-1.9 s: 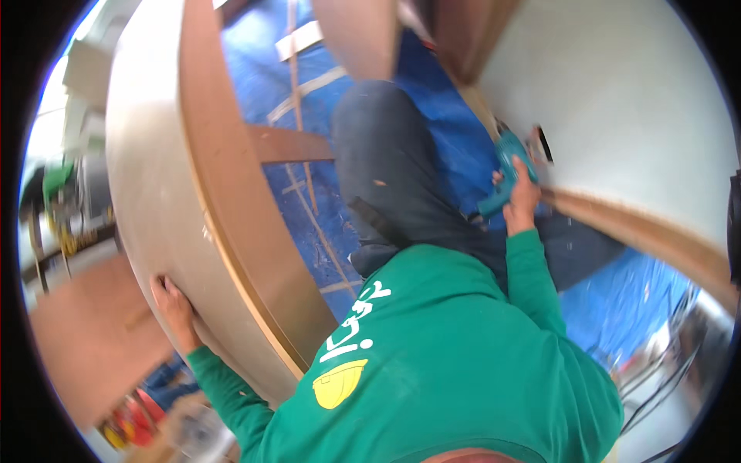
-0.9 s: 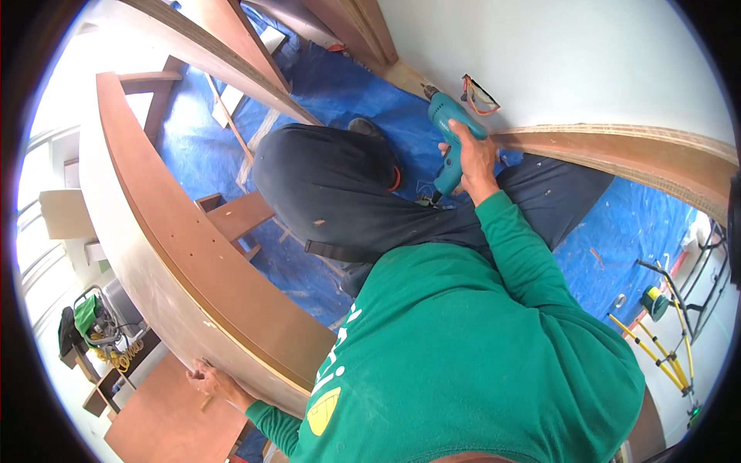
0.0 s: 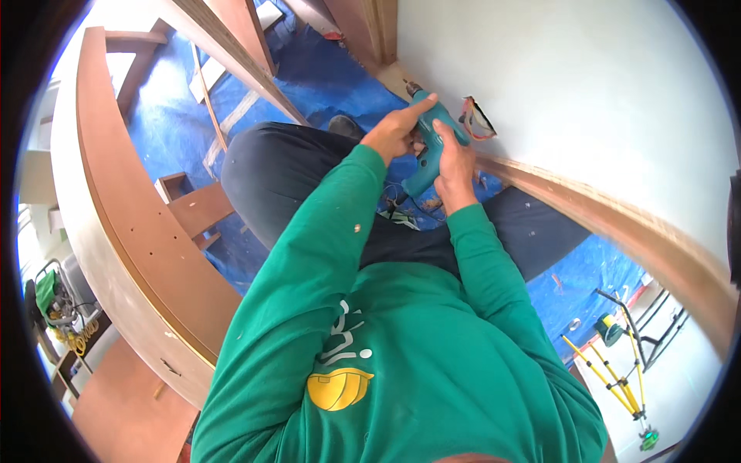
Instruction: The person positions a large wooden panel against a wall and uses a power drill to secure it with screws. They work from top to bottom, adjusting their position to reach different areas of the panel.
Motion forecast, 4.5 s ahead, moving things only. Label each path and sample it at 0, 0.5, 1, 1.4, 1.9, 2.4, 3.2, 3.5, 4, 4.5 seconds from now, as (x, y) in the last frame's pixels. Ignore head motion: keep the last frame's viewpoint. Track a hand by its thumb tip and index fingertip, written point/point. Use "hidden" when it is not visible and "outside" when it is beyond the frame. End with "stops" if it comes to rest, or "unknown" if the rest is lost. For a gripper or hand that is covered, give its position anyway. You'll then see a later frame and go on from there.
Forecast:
teal power drill: (434, 127) (419, 103) (421, 103) (423, 105) (424, 93) (426, 97) (422, 90) (421, 90) (427, 91) hidden
left hand: (434, 98)/(432, 121) (433, 81)/(421, 98) (431, 87)/(416, 101) (430, 89)/(414, 102) (422, 71)/(419, 95) (420, 74)/(408, 98) (410, 66)/(409, 92) (410, 65)/(410, 91) (442, 95)/(421, 87) (460, 91)/(446, 84)
right hand: (440, 124)/(439, 121) (431, 96)/(422, 95) (432, 97)/(421, 97) (435, 96)/(421, 97) (426, 96)/(429, 94) (435, 95)/(420, 94) (423, 92)/(423, 93) (425, 92)/(424, 93) (435, 94)/(420, 94) (441, 89)/(430, 87)

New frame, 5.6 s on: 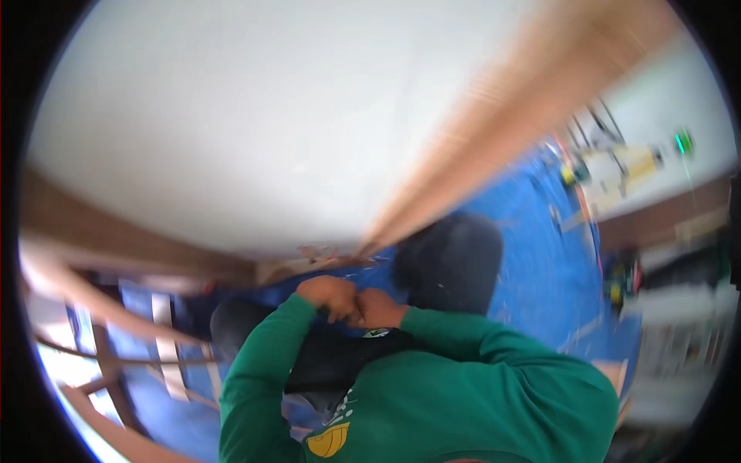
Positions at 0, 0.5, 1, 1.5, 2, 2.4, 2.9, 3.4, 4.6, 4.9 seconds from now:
left hand: (356, 323)/(338, 322) (350, 318)/(344, 320) (363, 275)/(358, 289) (346, 287)/(344, 295) (355, 290)/(350, 297) (350, 288)/(349, 294) (340, 285)/(336, 291) (348, 289)/(346, 296) (354, 289)/(354, 297) (355, 289)/(354, 296)
right hand: (350, 325)/(348, 314) (355, 333)/(345, 324) (346, 318)/(344, 310) (345, 317)/(342, 310) stops

